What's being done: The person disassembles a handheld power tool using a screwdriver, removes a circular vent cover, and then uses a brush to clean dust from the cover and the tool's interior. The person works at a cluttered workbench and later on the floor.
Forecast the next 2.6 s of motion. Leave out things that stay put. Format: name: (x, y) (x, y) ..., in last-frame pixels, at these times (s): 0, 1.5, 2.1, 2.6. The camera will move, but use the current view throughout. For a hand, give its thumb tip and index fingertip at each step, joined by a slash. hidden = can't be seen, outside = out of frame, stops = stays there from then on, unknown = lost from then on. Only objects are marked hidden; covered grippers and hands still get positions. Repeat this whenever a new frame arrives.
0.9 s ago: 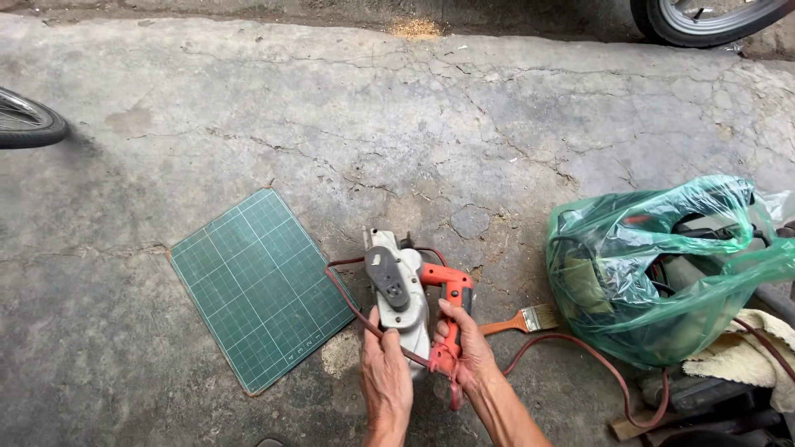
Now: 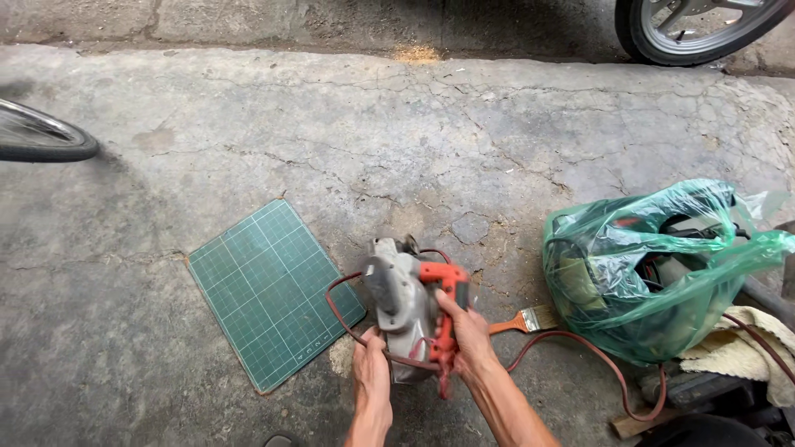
orange and grey corded electric planer: (411, 310) (384, 351) (372, 354) (360, 361)
orange-handled paintbrush: (520, 322) (520, 322) (520, 316) (423, 390)
left hand: (376, 347)/(383, 327) (365, 370)/(339, 345) (347, 369)/(339, 365) (332, 377)/(324, 375)
right hand: (439, 297)/(441, 308) (501, 340)/(500, 334) (518, 313)/(516, 316) (409, 378)/(415, 388)

